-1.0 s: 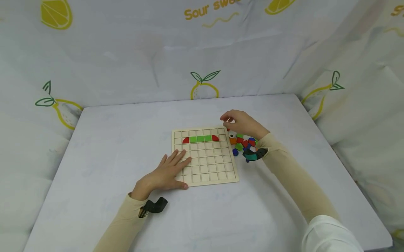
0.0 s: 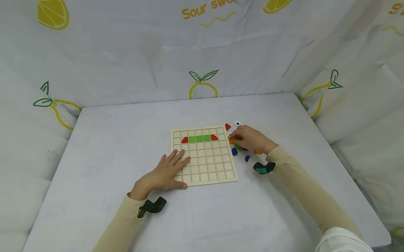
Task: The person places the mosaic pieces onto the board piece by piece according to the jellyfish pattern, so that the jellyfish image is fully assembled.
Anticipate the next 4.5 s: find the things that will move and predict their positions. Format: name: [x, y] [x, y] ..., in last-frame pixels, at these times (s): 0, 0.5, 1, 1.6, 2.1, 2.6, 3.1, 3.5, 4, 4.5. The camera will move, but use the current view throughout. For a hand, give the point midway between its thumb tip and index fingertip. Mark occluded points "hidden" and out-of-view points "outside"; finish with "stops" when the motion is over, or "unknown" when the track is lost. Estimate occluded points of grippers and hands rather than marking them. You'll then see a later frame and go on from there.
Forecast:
orange square tile: [232, 141] [232, 140] [234, 136] [222, 134] [216, 142] stops
right hand: [237, 141] [236, 141] [237, 135] [226, 136] [219, 143] [219, 145] [219, 144] [230, 130] [245, 124] [246, 131]

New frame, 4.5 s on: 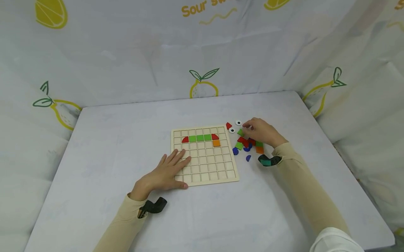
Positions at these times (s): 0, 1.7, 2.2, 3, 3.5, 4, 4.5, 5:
red quarter-circle tile: [241, 140] [241, 139] [236, 135] [218, 150] stops
right hand: [247, 130] [246, 140] [240, 135] [223, 150] [222, 150] [222, 149] [237, 132] [247, 129]

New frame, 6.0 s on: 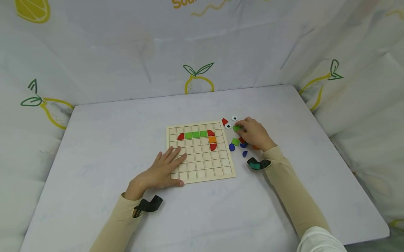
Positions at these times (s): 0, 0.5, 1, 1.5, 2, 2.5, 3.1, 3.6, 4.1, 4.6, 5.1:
white round eye tile: [234, 118] [234, 118] [234, 118] [234, 118] [234, 118] [234, 118] [234, 118] [236, 122] [236, 122] [225, 122] [213, 130]
right hand: [242, 128] [247, 125] [248, 131] [249, 133] [249, 133] [245, 128] [241, 118] [241, 122] [241, 124] [230, 123] [217, 131]

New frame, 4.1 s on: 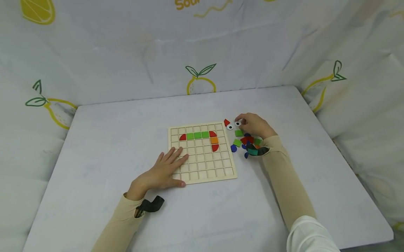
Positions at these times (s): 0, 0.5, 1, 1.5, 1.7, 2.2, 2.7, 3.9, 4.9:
white round eye tile: [238, 123] [227, 123] [215, 131] [208, 138] [207, 140] stops
white round eye tile: [230, 127] [230, 127] [230, 127] [230, 127] [230, 127] [230, 127] [230, 127] [230, 127] [218, 126]
right hand: [242, 124] [232, 124] [219, 132] [212, 139] [211, 140] [211, 141] [210, 142] [235, 127] [220, 127]

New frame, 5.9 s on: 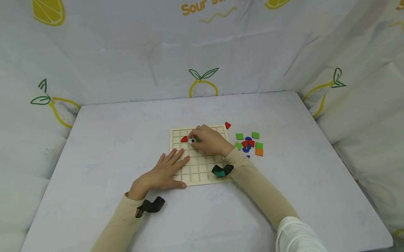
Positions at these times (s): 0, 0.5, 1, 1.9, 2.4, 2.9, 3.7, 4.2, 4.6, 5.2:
right hand: [195, 142] [194, 146] [194, 146] [215, 124] [229, 119] [234, 120] [232, 124] [239, 126] [250, 129] [258, 139]

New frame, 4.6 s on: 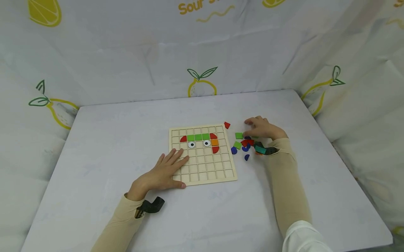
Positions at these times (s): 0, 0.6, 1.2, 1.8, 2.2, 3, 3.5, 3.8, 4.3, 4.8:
orange square tile: [259, 151] [259, 151] [259, 155] [255, 154] [252, 154] [251, 154] [226, 139] [207, 138] [186, 141] [183, 144]
right hand: [249, 129] [258, 138] [264, 157] [258, 155] [258, 157] [255, 155] [230, 142] [210, 141] [189, 143] [186, 145]

